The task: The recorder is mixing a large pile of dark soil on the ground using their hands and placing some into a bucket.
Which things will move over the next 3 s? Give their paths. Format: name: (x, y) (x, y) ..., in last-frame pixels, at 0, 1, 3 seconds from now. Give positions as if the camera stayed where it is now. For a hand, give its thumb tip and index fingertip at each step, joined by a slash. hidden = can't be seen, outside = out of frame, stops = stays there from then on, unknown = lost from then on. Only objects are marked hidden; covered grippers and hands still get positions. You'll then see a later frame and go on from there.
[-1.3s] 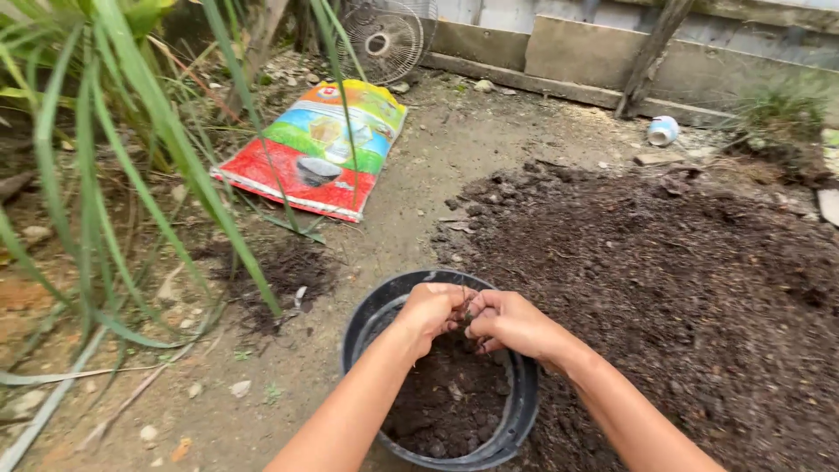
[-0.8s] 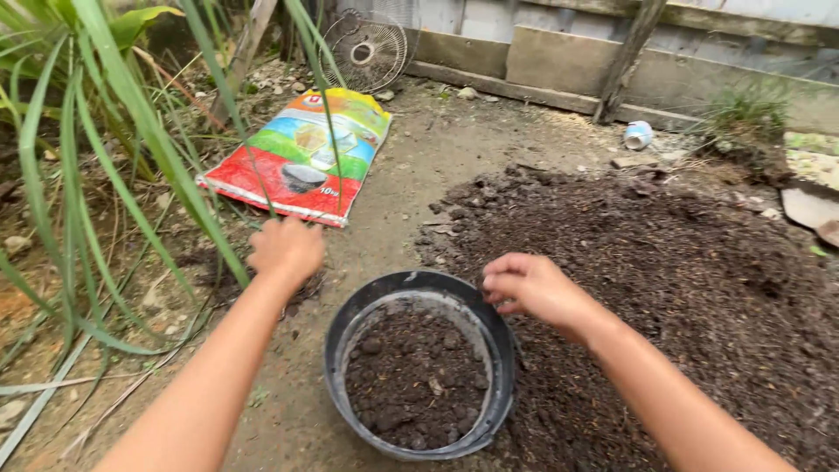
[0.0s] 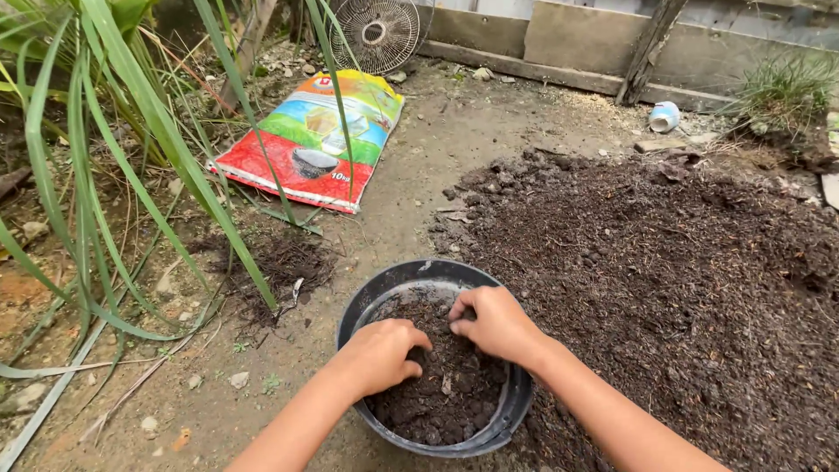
left hand: (416, 375)/(425, 352) (390, 320)/(396, 317) (391, 347)/(392, 325)
right hand: (455, 328)/(457, 319) (460, 340)/(456, 328) outside

